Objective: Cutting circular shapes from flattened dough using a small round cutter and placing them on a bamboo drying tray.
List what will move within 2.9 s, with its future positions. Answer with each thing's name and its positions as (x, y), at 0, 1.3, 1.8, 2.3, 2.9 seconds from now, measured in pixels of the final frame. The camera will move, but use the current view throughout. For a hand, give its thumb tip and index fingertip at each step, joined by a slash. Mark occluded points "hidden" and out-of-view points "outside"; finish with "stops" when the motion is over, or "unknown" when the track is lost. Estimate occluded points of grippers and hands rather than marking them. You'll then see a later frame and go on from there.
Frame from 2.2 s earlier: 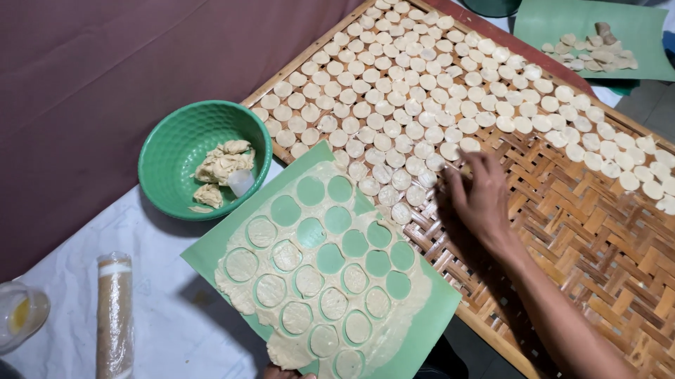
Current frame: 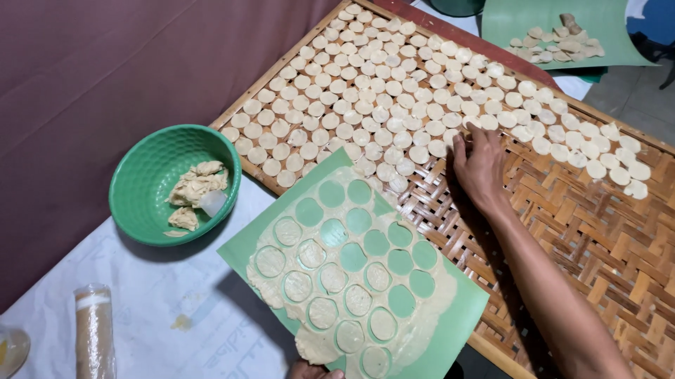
green plastic sheet with flattened dough: (353, 272) (370, 274) (375, 276) stops
round dough disc: (333, 277) (346, 281) (429, 180) (480, 136) hidden
round dough disc: (311, 254) (332, 253) (337, 254) (341, 255) (332, 261)
round dough disc: (287, 231) (310, 231) (316, 231) (320, 231) (324, 233)
round dough disc: (297, 285) (318, 285) (323, 285) (327, 286) (332, 288)
round dough disc: (323, 313) (343, 311) (346, 313) (349, 314) (355, 317)
round dough disc: (270, 261) (293, 260) (298, 259) (301, 258) (306, 262)
round dough disc: (378, 276) hidden hidden (403, 284) hidden
round dough disc: (358, 301) hidden hidden (383, 305) (388, 308)
round dough disc: (383, 325) (400, 326) (403, 329) (406, 331) (411, 332)
left hand: outside/(330, 348) (357, 372)/(352, 328) unknown
right hand: (458, 137)/(462, 135) (347, 281)/(351, 266) (433, 177)/(433, 173) (477, 135)/(480, 135) (342, 272)/(332, 252)

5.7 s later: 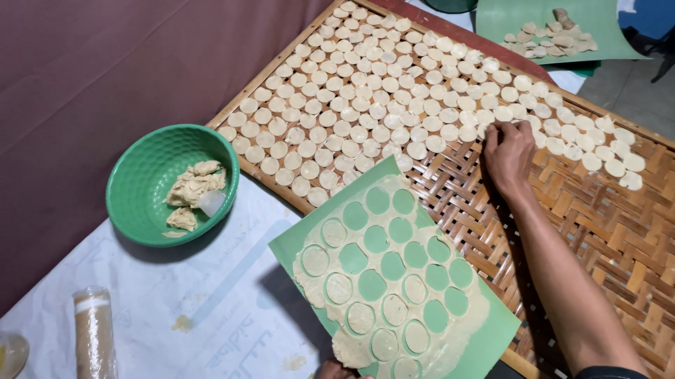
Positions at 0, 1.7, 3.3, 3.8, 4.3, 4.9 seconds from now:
green plastic sheet with flattened dough: (391, 279) hidden (405, 279) (398, 279) (399, 276) (374, 322)
round dough disc: (333, 233) (338, 228) (503, 128) hidden hidden hidden
round dough disc: (339, 288) hidden (350, 289) (348, 290) (338, 290) outside
round dough disc: (314, 260) hidden (328, 260) (327, 260) (328, 258) (294, 338)
round dough disc: (415, 288) hidden (425, 294) hidden hidden (403, 321)
right hand: (491, 128)/(496, 126) (347, 251)/(342, 234) (499, 134)/(503, 118) (360, 297)/(336, 272) (352, 310)/(341, 292) outside

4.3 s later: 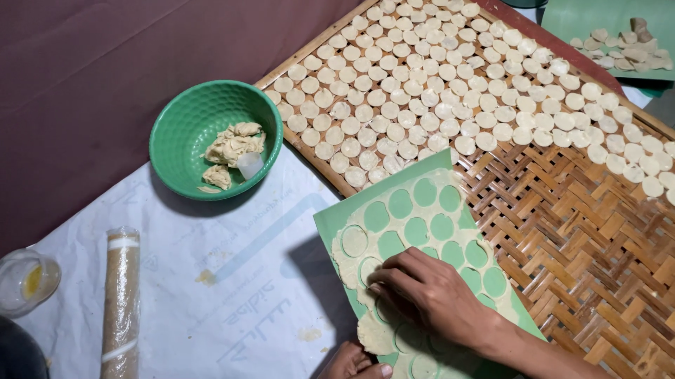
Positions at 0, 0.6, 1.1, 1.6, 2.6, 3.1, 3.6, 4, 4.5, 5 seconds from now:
green plastic sheet with flattened dough: (424, 272) (390, 312) (393, 340) (394, 343) hidden hidden (397, 334) (397, 338) (396, 326) (395, 332)
round dough disc: (370, 272) (339, 358) outside outside (348, 376) (417, 242) stops
round dough disc: (354, 241) (309, 312) (309, 359) (310, 368) hidden hidden (320, 361) (316, 364) (315, 355) (313, 360)
round dough disc: hidden (420, 317) (415, 337) (411, 343) hidden hidden (426, 342) stops
left hand: (384, 369)/(381, 327) outside/(395, 373) outside outside unknown
right hand: (383, 293)/(375, 273) outside/(354, 361) outside outside (362, 374)/(361, 361) (423, 238)/(427, 233) (421, 254)/(422, 238) outside outside outside

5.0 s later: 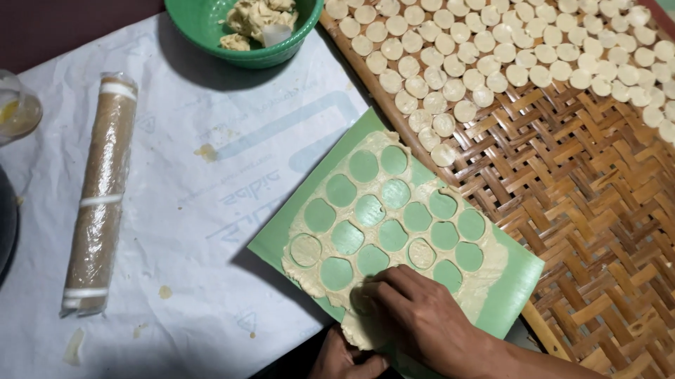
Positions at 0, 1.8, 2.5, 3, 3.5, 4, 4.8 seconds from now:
green plastic sheet with flattened dough: (393, 242) (390, 238) (404, 239) (407, 237) (408, 237) (408, 237) (401, 240)
round dough disc: (363, 299) (459, 134) (462, 139) stops
round dough disc: (305, 251) (305, 247) (304, 251) (308, 250) (309, 250) (309, 250) (336, 232)
left hand: (379, 361)/(379, 311) (377, 377)/(364, 319) (384, 351)/(369, 300) (385, 350)/(368, 304) (389, 348)/(369, 311) (390, 348)/(369, 302) (388, 345)/(377, 301)
right hand: (379, 317)/(371, 291) (473, 132)/(474, 125) (334, 275)/(303, 242) (332, 264)/(319, 237) (337, 274)/(327, 255) (331, 280)/(318, 256) (341, 234)/(345, 226)

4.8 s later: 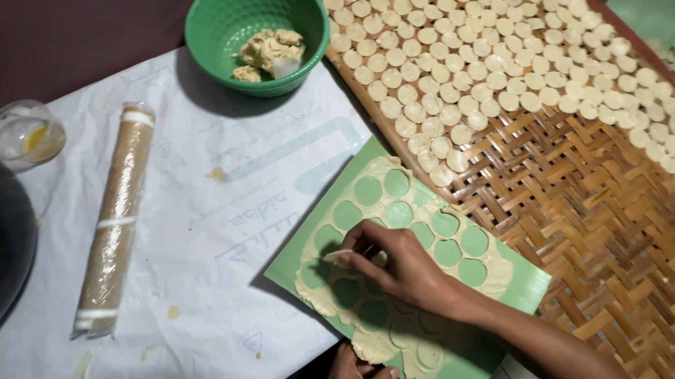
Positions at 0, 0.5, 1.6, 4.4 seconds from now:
round dough disc: (339, 256) (477, 161) (478, 154) (478, 154)
right hand: (343, 257)/(347, 250) (487, 157)/(492, 154) (444, 292)/(427, 263) (444, 290)/(424, 267)

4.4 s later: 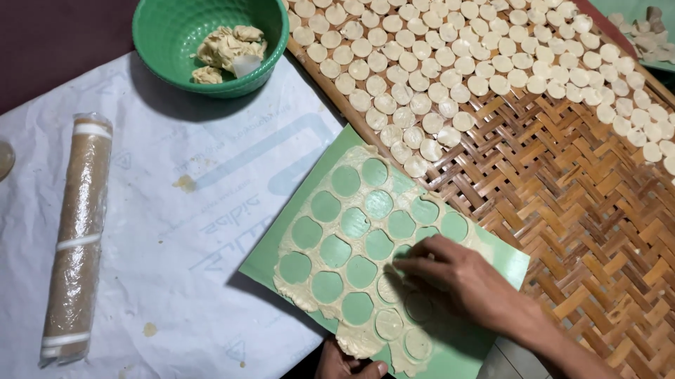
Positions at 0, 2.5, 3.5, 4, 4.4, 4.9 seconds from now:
round dough disc: (419, 306) (416, 309) (447, 262) (502, 87) (518, 88) hidden
right hand: (419, 276)/(398, 255) (446, 279)/(432, 263) (463, 255)/(454, 247) (502, 85)/(504, 81) (515, 90)/(516, 89) (435, 315)/(411, 291)

